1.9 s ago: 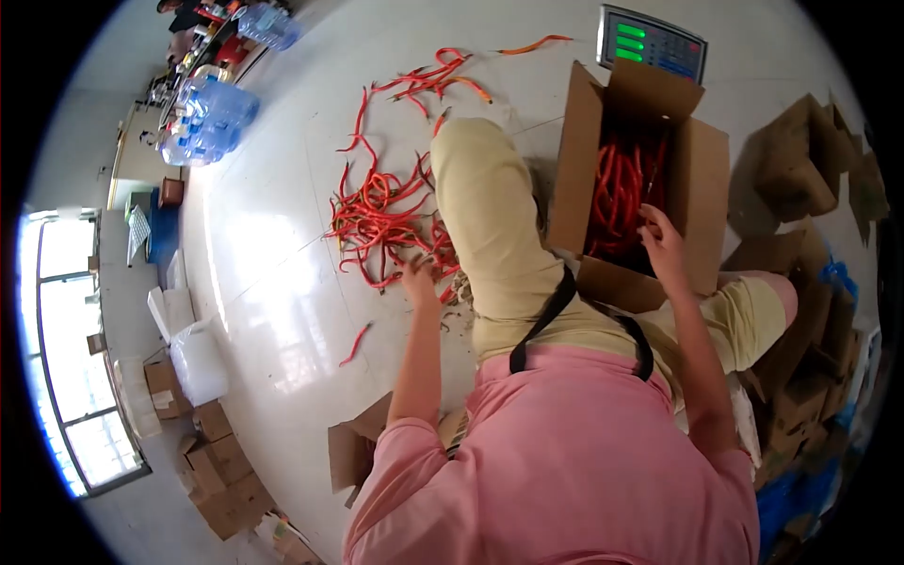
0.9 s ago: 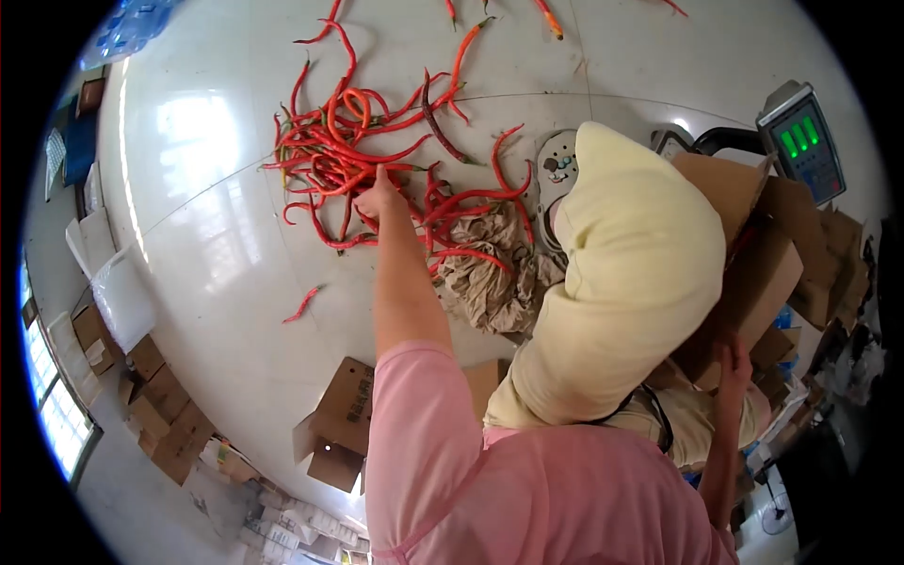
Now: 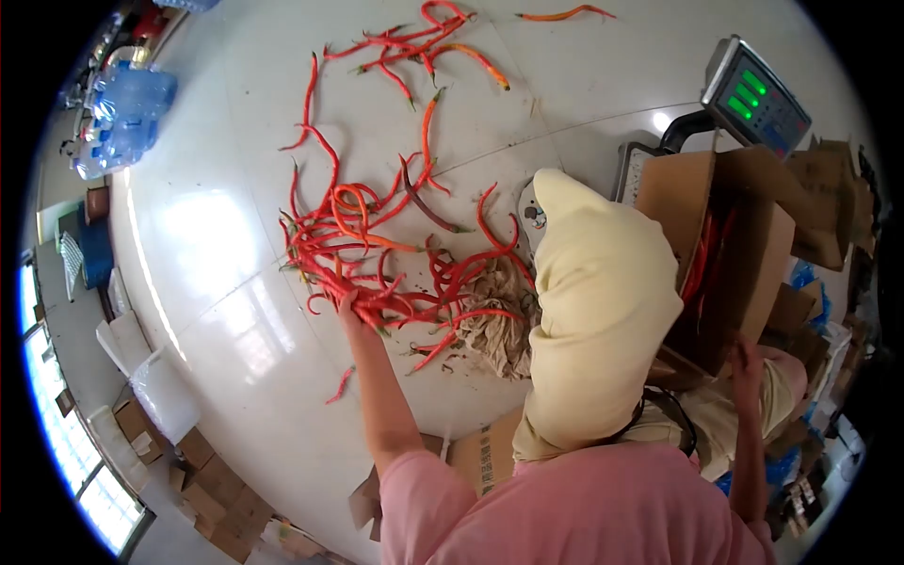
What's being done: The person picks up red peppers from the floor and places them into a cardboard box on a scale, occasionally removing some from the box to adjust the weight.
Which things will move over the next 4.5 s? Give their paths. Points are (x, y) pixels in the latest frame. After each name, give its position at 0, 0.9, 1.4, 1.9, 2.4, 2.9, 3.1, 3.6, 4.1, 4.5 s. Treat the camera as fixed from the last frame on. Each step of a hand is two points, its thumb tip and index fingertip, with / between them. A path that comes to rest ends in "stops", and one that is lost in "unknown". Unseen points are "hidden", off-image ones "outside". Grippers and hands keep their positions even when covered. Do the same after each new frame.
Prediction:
bunch of red chili peppers: (360, 299) hidden (803, 468) (771, 490) (792, 430) (776, 416) (778, 419) (779, 417) (802, 390) (786, 441)
curved red chili pepper: hidden hidden hidden hidden hidden (818, 396) (824, 383) (814, 369) hidden hidden
long red chili pepper: hidden hidden hidden hidden hidden (828, 368) (827, 373) (814, 384) (807, 403) (797, 374)
right hand: (735, 350)/(735, 334) (787, 474)/(758, 483) (743, 478)/(738, 452) (773, 387)/(772, 367) (774, 460)/(783, 431) (805, 423)/(811, 407) (809, 408)/(814, 392) (798, 396)/(807, 376) (789, 447)/(807, 403) (797, 381)/(801, 358)

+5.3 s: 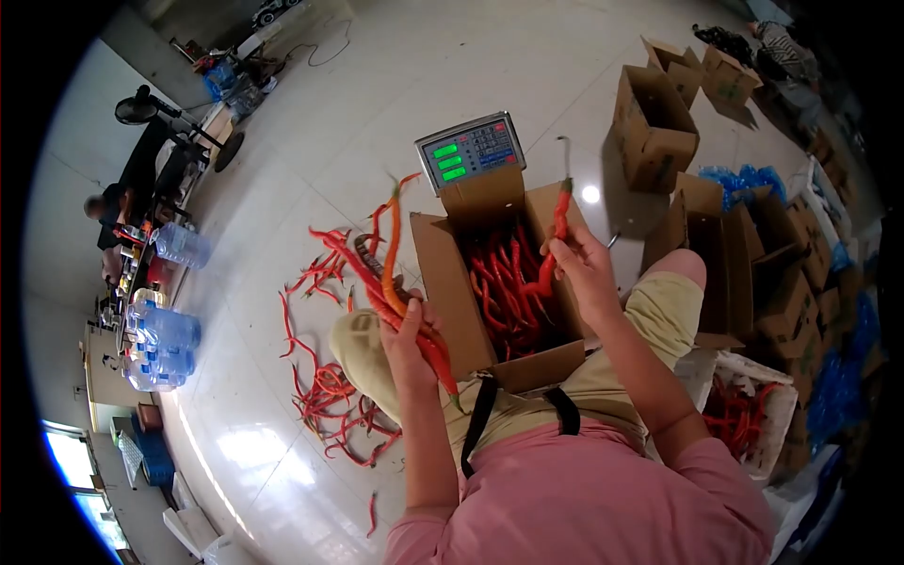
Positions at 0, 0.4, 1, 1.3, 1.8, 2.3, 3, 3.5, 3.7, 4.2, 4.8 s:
bunch of red chili peppers: (395, 304) (397, 301) (408, 305) (395, 310) (402, 316) (463, 293) (420, 310) (461, 308) (482, 303) (525, 329) hidden
crooked red chili pepper: (557, 240) (504, 255) hidden hidden hidden hidden hidden hidden hidden hidden hidden
orange chili pepper: (391, 261) (396, 254) (549, 240) (505, 277) hidden hidden hidden hidden hidden hidden hidden
dark red-brown chili pepper: hidden (375, 268) (391, 273) (385, 290) (526, 268) hidden hidden hidden hidden hidden hidden
long red chili pepper: hidden hidden hidden (368, 291) (382, 292) (467, 275) (532, 243) (538, 272) (521, 238) (538, 326) hidden
left hand: (415, 302)/(400, 283) (414, 303)/(402, 281) (426, 301)/(411, 282) (416, 310)/(399, 286) (420, 307)/(413, 290) (490, 301)/(481, 274) (447, 299)/(433, 272) (481, 299)/(478, 276) (502, 299)/(499, 271) (509, 337)/(510, 302) (341, 404)/(324, 392)
right hand: (556, 240)/(547, 230) (504, 260)/(498, 250) (554, 242)/(549, 215) (525, 272)/(520, 248) (541, 309)/(537, 296) (502, 327)/(495, 307) (537, 266)/(532, 260) (524, 276)/(523, 259) (515, 291)/(510, 261) (566, 341)/(556, 319) (529, 310)/(530, 289)

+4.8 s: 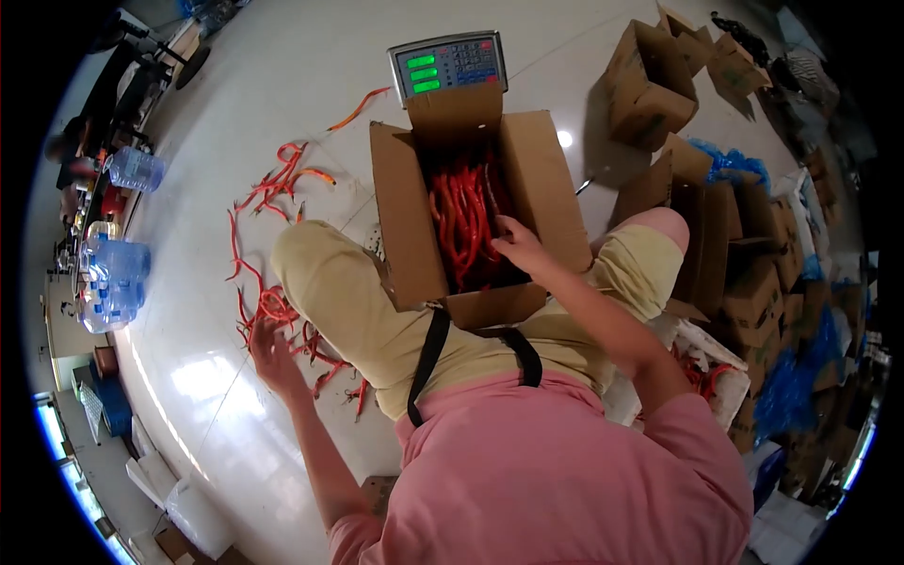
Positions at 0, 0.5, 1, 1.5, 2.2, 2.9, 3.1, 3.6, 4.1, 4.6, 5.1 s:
bunch of red and orange chili peppers: hidden hidden (305, 293) (305, 293) (305, 293) (314, 285) (308, 294) (310, 286) (314, 263) (223, 299) (254, 246)
long orange-red chili pepper: hidden hidden hidden hidden hidden hidden hidden hidden hidden (270, 291) (278, 328)
left hand: (277, 335)/(259, 321) (337, 519)/(330, 521) (325, 365)/(318, 360) (307, 324)/(301, 326) (276, 313)/(274, 321) (315, 288)/(295, 284) (304, 298)/(297, 298) (311, 281)/(304, 291) (312, 261)/(309, 266) (214, 278)/(215, 278) (257, 247)/(262, 227)
right hand: (493, 240)/(496, 218) (510, 240)/(499, 229) (506, 236)/(495, 229) (495, 231)/(491, 225) (481, 232)/(476, 226) (479, 233)/(475, 228) (482, 235)/(478, 230) (489, 237)/(485, 233) (486, 233)/(481, 226) (463, 231)/(453, 223) (315, 244)/(299, 201)

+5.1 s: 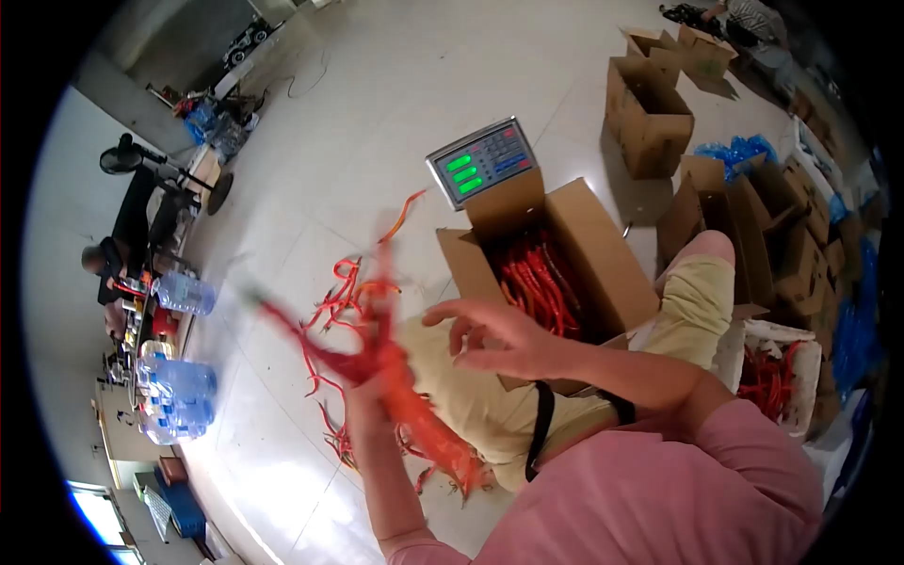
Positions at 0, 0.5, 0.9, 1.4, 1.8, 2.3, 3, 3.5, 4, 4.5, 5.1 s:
bunch of red and orange chili peppers: (374, 364) (378, 371) (385, 369) (358, 379) (380, 386) (479, 337) (453, 351) (500, 338) (508, 343) (493, 337) hidden
thin orange chili pepper: hidden (585, 284) (562, 287) hidden hidden hidden hidden hidden hidden hidden hidden
long orange-red chili pepper: (431, 431) (512, 400) (514, 375) (527, 323) (564, 267) hidden hidden hidden hidden hidden hidden
thin red chili pepper: hidden hidden hidden hidden (429, 392) (537, 336) (573, 252) hidden hidden hidden hidden
long red chili pepper: hidden hidden hidden hidden hidden hidden (444, 320) (570, 245) hidden hidden hidden
orange-red chili pepper: hidden hidden hidden hidden hidden hidden (446, 345) (510, 306) (523, 309) (570, 260) hidden
red chili pepper with green stem: hidden (316, 376) (342, 402) (337, 414) (342, 425) (430, 343) (409, 362) (482, 327) (494, 334) (487, 323) (571, 283)
left hand: (397, 366)/(394, 347) (387, 347)/(392, 330) (383, 354)/(386, 341) (343, 371)/(348, 361) (362, 381)/(359, 369) (503, 328)/(495, 302) (476, 338)/(471, 318) (544, 328)/(534, 302) (542, 334)/(550, 325) (536, 322)/(526, 301) (548, 280)/(554, 261)
right hand: (463, 354)/(436, 321) (581, 316)/(577, 298) (568, 297)/(569, 272) (610, 343)/(584, 335) (584, 288)/(571, 279) (544, 344)/(524, 323) (575, 255)/(574, 238) (575, 275)/(563, 266) (557, 311)/(536, 304) (579, 271)/(559, 262) (582, 288)/(560, 282)

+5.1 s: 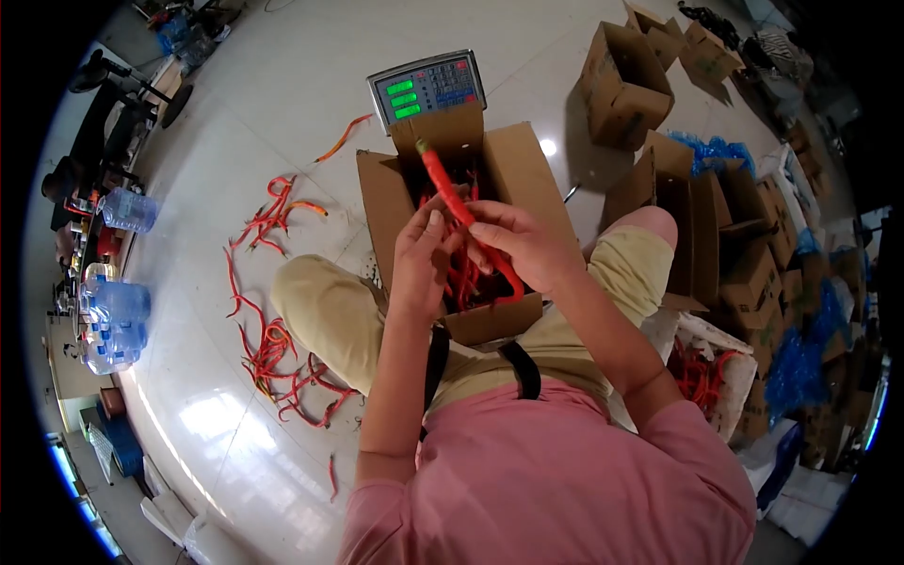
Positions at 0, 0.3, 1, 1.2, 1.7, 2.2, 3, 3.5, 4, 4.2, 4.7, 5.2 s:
bunch of curly red chili peppers: (268, 346) (268, 346) (268, 346) (268, 346) (268, 346) (268, 346) (268, 346) (284, 337) (187, 368) (174, 367) (362, 307) (339, 308)
red chili pepper with green stem: (466, 219) (580, 231) hidden hidden hidden hidden hidden hidden hidden hidden hidden hidden
coiled orange chili pepper: hidden hidden hidden hidden hidden (278, 333) (278, 333) (289, 327) (176, 339) (170, 319) (455, 246) (393, 216)
left hand: (440, 211)/(456, 193) (443, 233)/(448, 212) (472, 279)/(458, 260) (474, 270)/(464, 255) (485, 260)/(485, 235) (291, 388)/(280, 382) (260, 357)/(247, 343) (291, 353)/(280, 347) (203, 387)/(192, 377) (192, 400)/(173, 375) (375, 324)/(381, 278) (343, 336)/(340, 287)
right hand: (477, 226)/(454, 216) (588, 211)/(567, 198) (718, 341)/(719, 336) (720, 297)/(727, 289) (641, 240)/(643, 213) (547, 205)/(538, 182) (357, 166)/(365, 155) (353, 179)/(350, 173) (353, 220)/(333, 203) (326, 253)/(281, 210) (533, 239)/(517, 219) (502, 212)/(485, 179)

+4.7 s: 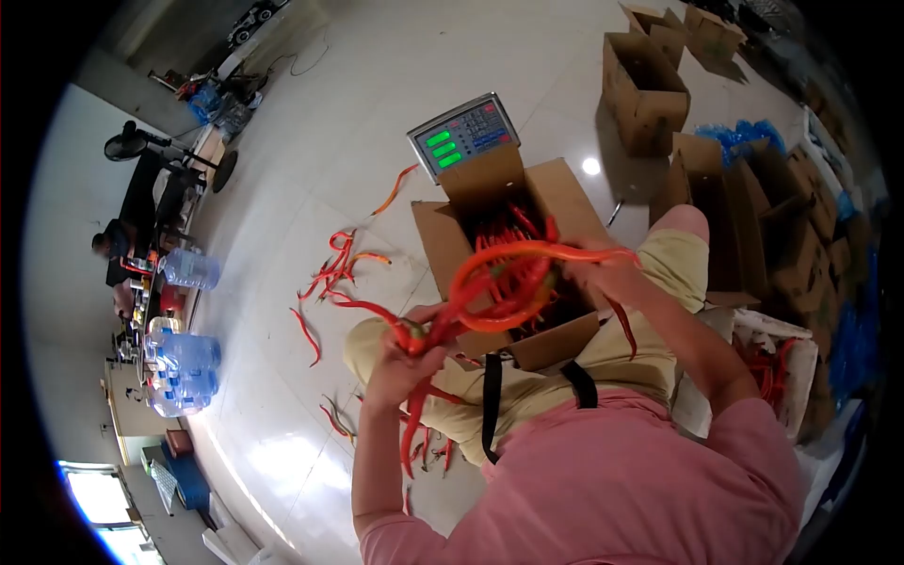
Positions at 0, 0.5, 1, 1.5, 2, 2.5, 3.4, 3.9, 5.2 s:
bunch of curly red chili peppers: (431, 339) (409, 343) (419, 355) (304, 370) (453, 307) (425, 311) (477, 270) (480, 288) (504, 275)
coiled orange chili pepper: (506, 280) (450, 261) (548, 311) hidden hidden hidden hidden hidden hidden
left hand: (444, 353)/(445, 314) (417, 365)/(411, 325) (432, 360)/(440, 332) (275, 353)/(260, 321) (476, 281)/(477, 268) (435, 286)/(427, 271) (469, 260)/(463, 244) (467, 265)/(462, 248) (349, 362)/(343, 347)
right hand: (572, 264)/(556, 249) (539, 246)/(522, 219) (538, 270)/(517, 248) (547, 293)/(533, 283) (557, 223)/(544, 200) (517, 302)/(504, 275) (539, 265)/(531, 240) (525, 295)/(522, 283) (540, 253)/(535, 256)

